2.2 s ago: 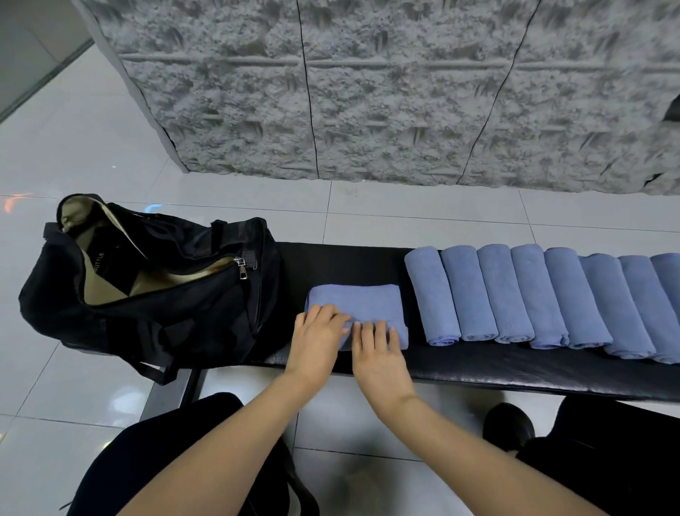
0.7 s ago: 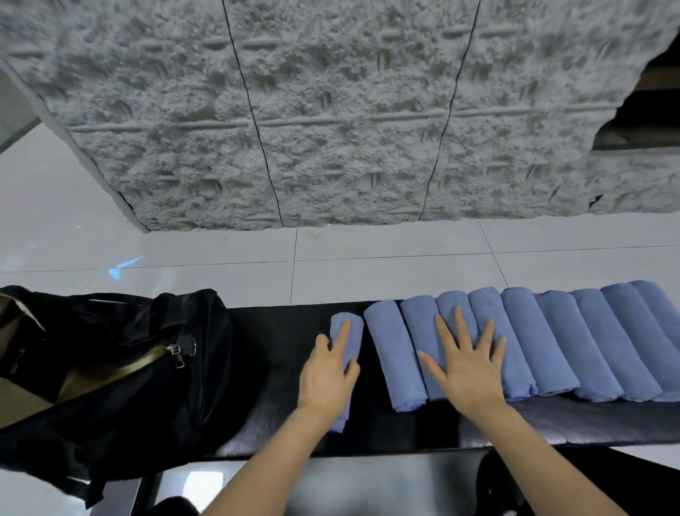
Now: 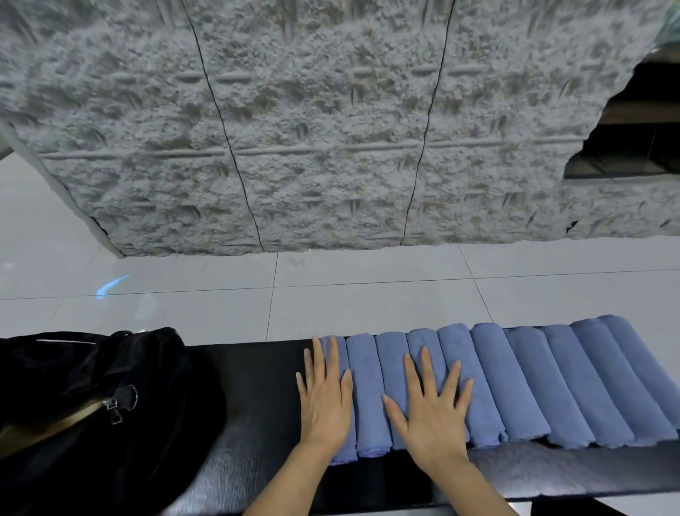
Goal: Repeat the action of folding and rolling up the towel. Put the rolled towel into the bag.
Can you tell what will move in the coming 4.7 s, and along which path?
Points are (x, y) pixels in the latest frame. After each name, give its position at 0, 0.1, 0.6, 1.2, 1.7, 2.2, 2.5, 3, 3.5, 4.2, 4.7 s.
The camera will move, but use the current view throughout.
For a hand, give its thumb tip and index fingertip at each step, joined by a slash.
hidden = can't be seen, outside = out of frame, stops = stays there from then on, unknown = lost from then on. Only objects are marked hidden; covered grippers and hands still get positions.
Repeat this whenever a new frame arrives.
black duffel bag with beige lining: (90, 420) (90, 420) (90, 420) (90, 420) (90, 420) (90, 427) (205, 404) (224, 412) (223, 398) (213, 412) (224, 417)
left hand: (346, 369)/(325, 338) (347, 371)/(329, 339) (355, 369)/(326, 341) (345, 406)/(325, 381) outside outside (3, 440)/(5, 387) (47, 420)/(53, 383) (17, 396)/(49, 352) (21, 406)/(12, 418) (73, 487)/(63, 452)
right hand: (387, 388)/(410, 367) (388, 387)/(410, 369) (386, 386)/(408, 376) (361, 388)/(391, 342) (73, 389)/(146, 346) (133, 392)/(139, 356) (261, 357)/(261, 327) (308, 350)/(283, 332) (303, 305)/(302, 321) (264, 271)/(261, 287) (124, 448)/(153, 422)

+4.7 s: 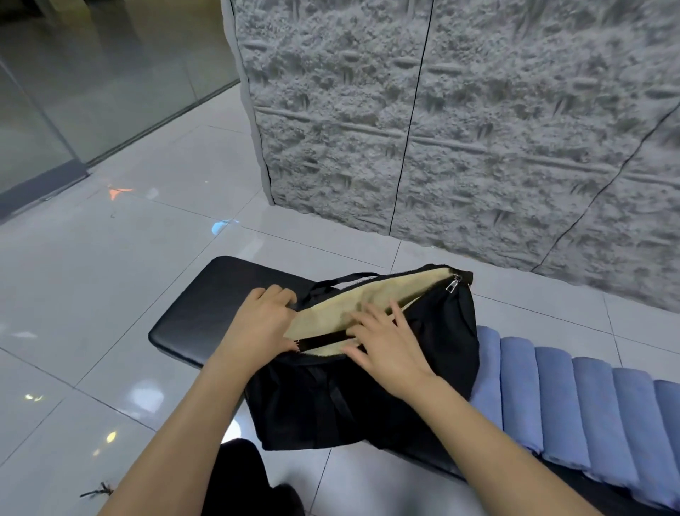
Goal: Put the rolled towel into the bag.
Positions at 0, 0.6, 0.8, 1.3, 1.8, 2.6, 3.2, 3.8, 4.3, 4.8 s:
black duffel bag with beige lining: (363, 362) (366, 359) (367, 357) (355, 369) (360, 340) (361, 345) (361, 345) (350, 344) (357, 346) (357, 343)
blue towel: (488, 379) (488, 379) (488, 379) (488, 379) (488, 379) (488, 379) (482, 384) (471, 320) (350, 334) (325, 324)
left hand: (288, 362)/(284, 334) (282, 294)/(306, 278) (278, 287)/(296, 267) (269, 308)/(291, 270) (266, 311)/(299, 252) (291, 317)/(310, 257) (295, 318)/(312, 260) (292, 319)/(311, 260) stops
right hand: (340, 349)/(349, 340) (433, 369)/(428, 384) (444, 374)/(428, 374) (382, 310)/(389, 270) (440, 232)/(425, 236) (363, 383)/(385, 398) (468, 375)/(489, 357) (457, 309)/(486, 277) (334, 337)/(347, 325) (323, 334)/(332, 295)

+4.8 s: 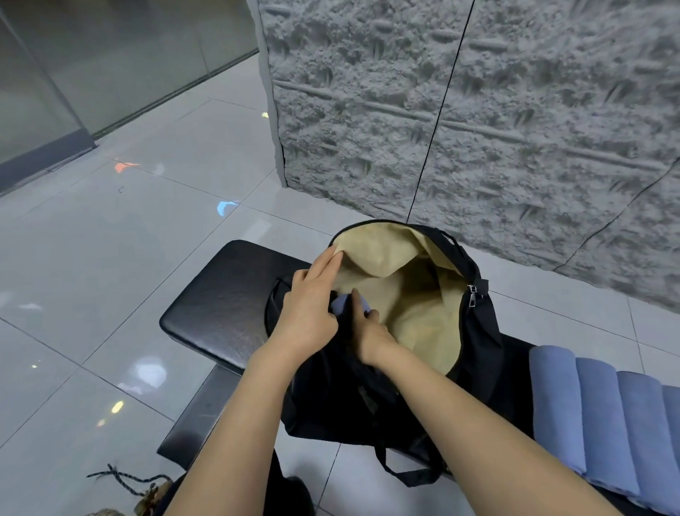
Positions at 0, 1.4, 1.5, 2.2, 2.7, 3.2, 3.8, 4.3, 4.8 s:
black duffel bag with beige lining: (388, 346) (436, 369) (437, 366) (429, 362) (425, 362) (418, 364) (417, 362) (420, 364) (424, 362)
blue towel: (351, 321) (415, 335) (410, 336) (389, 325) (387, 331) (401, 342) stops
blue towel: (558, 406) (558, 406) (558, 406) (558, 406) (558, 406) (558, 406) (559, 410) (523, 301) (426, 340)
left hand: (316, 313)/(337, 249) (400, 347)/(430, 279) (379, 338)/(410, 272) (351, 327)/(387, 268) (350, 330)/(386, 271) (352, 332)/(389, 275) (351, 331)/(389, 274) (359, 323)/(387, 265) (360, 324)/(390, 262)
right hand: (347, 332)/(357, 290) (407, 350)/(429, 310) (399, 336)/(426, 313) (382, 328)/(398, 319) (395, 358)/(392, 309) (602, 363)/(600, 322) (542, 399)/(570, 378) (508, 287)/(502, 266) (407, 326)/(432, 307)

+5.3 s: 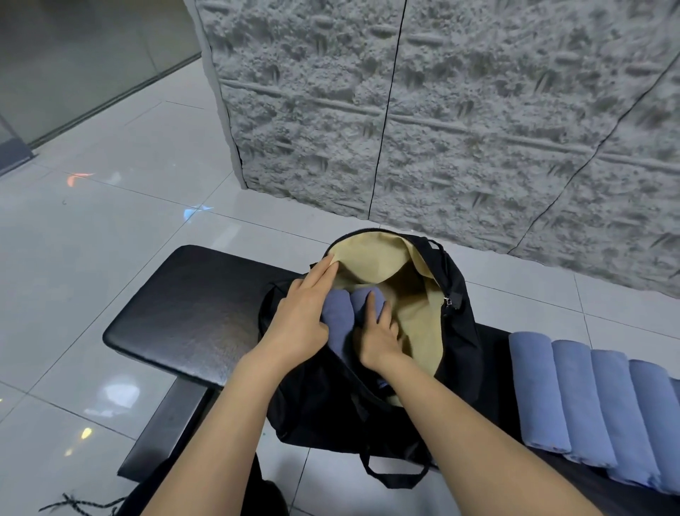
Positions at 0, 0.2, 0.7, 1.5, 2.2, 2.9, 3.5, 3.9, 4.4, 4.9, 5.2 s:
black duffel bag with beige lining: (372, 351) (372, 351) (403, 374) (397, 370) (398, 376) (392, 371) (392, 371) (392, 371) (400, 376) stops
blue towel: (371, 326) (374, 326) (414, 348) (463, 349) stops
blue towel: (539, 390) (539, 390) (539, 390) (539, 390) (539, 390) (545, 396) (578, 368) (542, 329) (451, 350) (450, 346) (449, 343)
left hand: (308, 319)/(335, 257) (311, 319)/(338, 257) (354, 344)/(391, 283) (429, 378)/(448, 358) (421, 314)/(455, 300) (413, 373)/(414, 366) (459, 353)/(466, 347) (544, 318)/(520, 301) (456, 334)/(423, 297) (455, 390)/(462, 338) (464, 383)/(458, 331)
right hand: (359, 334)/(372, 292) (367, 328)/(375, 290) (408, 355)/(416, 310) (462, 386)/(464, 375) (493, 385)/(516, 395) (534, 390)/(554, 377) (579, 365)/(598, 339) (516, 342)/(552, 311) (493, 364)/(493, 339) (523, 398)/(531, 339) (506, 368)/(537, 325)

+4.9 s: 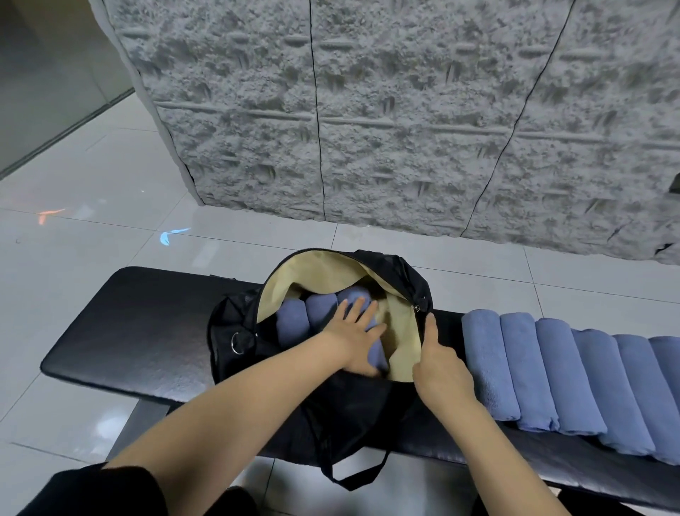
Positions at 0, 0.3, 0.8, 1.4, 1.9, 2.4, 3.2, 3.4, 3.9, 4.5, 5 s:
blue towel: (362, 328) (360, 324) (358, 329) (359, 321) (367, 326) (350, 320) stops
blue towel: (490, 364) (490, 364) (490, 364) (490, 364) (475, 377) (492, 357) (402, 334) (390, 327) (377, 319) (374, 315) (387, 328)
left hand: (375, 368)/(383, 319) (382, 361)/(380, 314) (378, 349)/(368, 317) (373, 355)/(369, 309) (374, 362)/(367, 319) (387, 329)/(385, 310) (393, 289)/(383, 301) (368, 358)/(357, 359) (354, 364)/(372, 316) (366, 363)/(363, 305) (375, 338)/(398, 326)
right hand: (428, 366)/(435, 311) (413, 341)/(438, 297) (448, 340)/(457, 289) (405, 292)/(394, 271) (459, 364)/(489, 337) (484, 347)/(524, 319) (405, 330)/(397, 310) (383, 319)/(385, 322) (375, 330)/(386, 292) (381, 323)/(388, 296) (431, 330)/(442, 335)

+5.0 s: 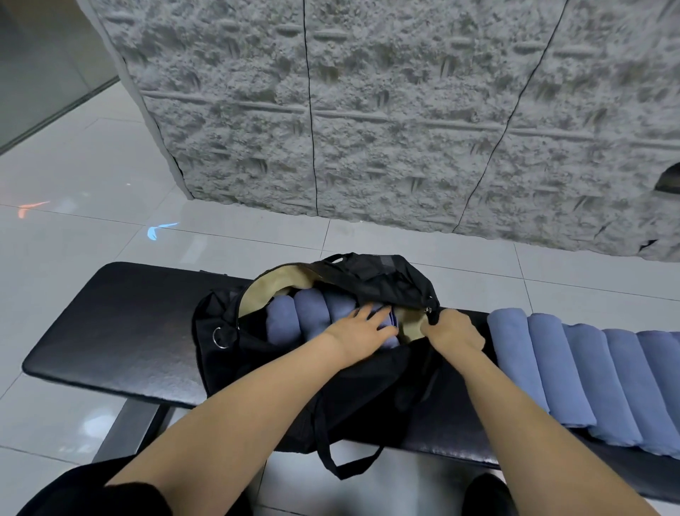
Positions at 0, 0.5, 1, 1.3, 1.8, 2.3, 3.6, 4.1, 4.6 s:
black duffel bag with beige lining: (314, 356) (328, 356) (340, 340) (338, 342) (337, 342) (363, 355) (373, 353) (375, 355) (376, 341)
blue towel: (382, 325) (399, 340) (393, 307) (393, 307) (393, 307) (393, 307) hidden hidden hidden
left hand: (370, 334)/(393, 322) (390, 355)/(405, 330) (391, 336)/(406, 323) (335, 275)/(339, 273) (271, 268)/(289, 237) (288, 304)/(320, 243) (293, 286)/(314, 275) (310, 338)/(298, 304) (245, 307)/(270, 312)
right hand: (426, 326)/(436, 331) (430, 311)/(417, 280) (467, 257)/(461, 254) (428, 266)/(433, 255) (362, 367)/(365, 335) (425, 415)/(451, 395) (450, 292)/(441, 281) (454, 353)/(448, 318) (515, 315)/(499, 323)

